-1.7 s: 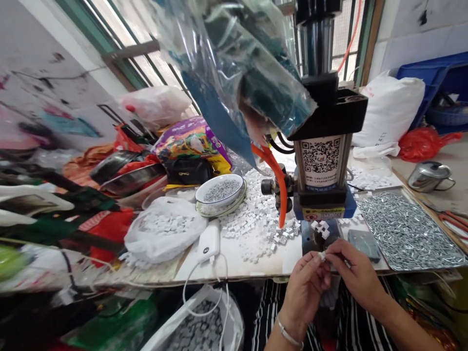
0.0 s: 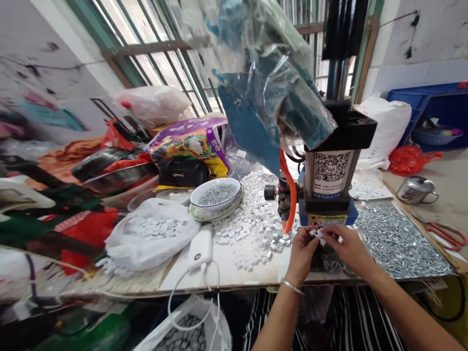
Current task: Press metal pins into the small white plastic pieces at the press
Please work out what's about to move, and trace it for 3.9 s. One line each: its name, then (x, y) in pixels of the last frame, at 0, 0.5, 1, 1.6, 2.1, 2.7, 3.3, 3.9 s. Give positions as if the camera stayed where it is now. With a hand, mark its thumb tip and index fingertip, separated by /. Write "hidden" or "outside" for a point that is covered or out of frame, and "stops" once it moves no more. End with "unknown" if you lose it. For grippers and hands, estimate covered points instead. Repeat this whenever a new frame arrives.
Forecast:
checkered cluster of white plastic pieces: (318, 235) (317, 236) (318, 236) (318, 236) (318, 234) (319, 236) (318, 248) (322, 248)
left hand: (323, 237)/(318, 228) (322, 238)/(318, 230) (322, 238)/(319, 230) (322, 240)/(320, 230) (323, 236)/(321, 232) (321, 236)/(320, 234) (314, 250)/(313, 246) (319, 248)/(316, 247)
right hand: (325, 233)/(321, 232) (323, 234)/(317, 234) (324, 233)/(317, 233) (322, 236)/(314, 236) (326, 238)/(315, 234) (360, 268)/(354, 258) (382, 258)/(375, 250) (378, 249)/(376, 245)

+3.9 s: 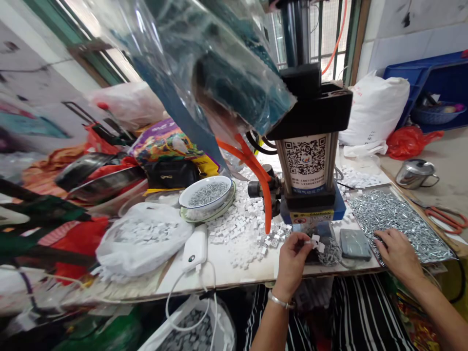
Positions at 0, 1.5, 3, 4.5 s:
checkered cluster of white plastic pieces: (316, 244) (316, 242) (313, 230) (313, 230)
left hand: (312, 244)/(309, 242) (312, 245)/(308, 248) (306, 248)/(310, 245) (332, 268)/(326, 265)
right hand: (375, 239)/(373, 234) (376, 239)/(374, 234) (377, 235)/(378, 239) (336, 258)/(332, 255)

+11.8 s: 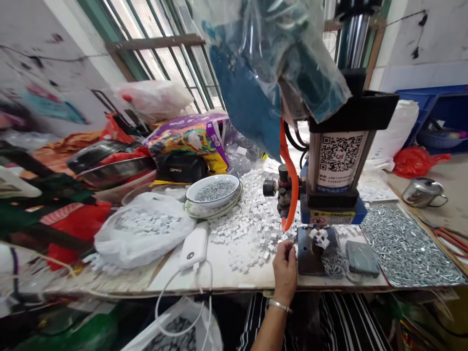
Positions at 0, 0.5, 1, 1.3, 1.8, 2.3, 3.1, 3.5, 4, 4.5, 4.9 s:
small white plastic piece: hidden hidden hidden hidden hidden (293, 243) (326, 275) (330, 281) (328, 280) hidden hidden
left hand: (292, 249)/(293, 248) (292, 248)/(293, 248) (339, 322)/(333, 303) (340, 346)/(331, 306) (288, 237)/(289, 235) (293, 247)/(294, 245) (330, 280)/(327, 274) (331, 287)/(330, 278) (329, 289)/(329, 279) (329, 272)/(328, 275) (320, 240)/(314, 232)

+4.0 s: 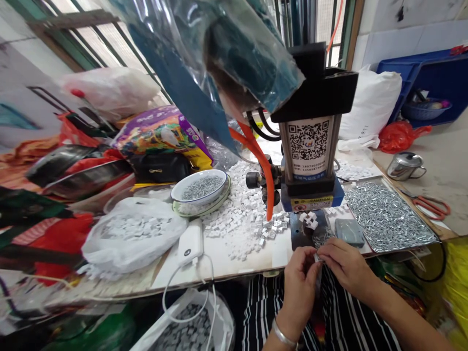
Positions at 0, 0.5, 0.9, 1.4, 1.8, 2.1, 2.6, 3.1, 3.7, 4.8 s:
left hand: (319, 264)/(319, 256) (318, 251)/(318, 252) (308, 224)/(303, 216) (311, 224)/(306, 216) (310, 225)/(309, 216) (312, 222)/(308, 216) (311, 222)/(308, 217) (307, 226)/(305, 221) (303, 226)/(304, 223) (297, 222)/(307, 216)
right hand: (324, 256)/(316, 260) (324, 259)/(313, 254) (318, 221)/(313, 219) (313, 219)/(307, 218) (312, 223)/(303, 224) (318, 224)/(306, 221) (348, 245)/(342, 237) (355, 240)/(348, 235) (369, 226)/(365, 220) (369, 223)/(367, 225)

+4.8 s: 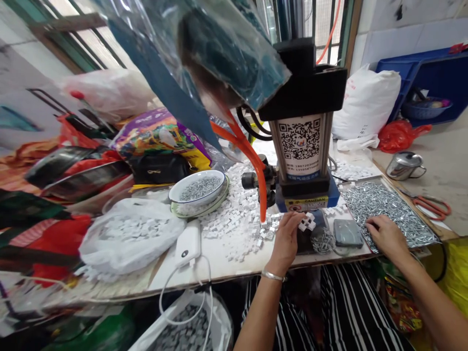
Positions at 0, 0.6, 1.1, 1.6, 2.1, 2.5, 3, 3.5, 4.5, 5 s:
left hand: (295, 223)/(305, 217) (320, 249)/(326, 248) (323, 248)/(330, 246) (323, 246)/(324, 248) (324, 246)/(324, 249) (290, 235)/(295, 233) (283, 228)/(286, 227) (317, 260)/(310, 251) (307, 228)/(301, 214) (308, 228)/(302, 216)
right hand: (369, 223)/(367, 225) (373, 221)/(373, 222) (347, 240)/(347, 242) (330, 245)/(329, 246) (325, 247)/(320, 248) (331, 252)/(328, 254) (330, 257)/(328, 259) (321, 251)/(317, 256) (318, 222)/(313, 220) (310, 220)/(303, 221)

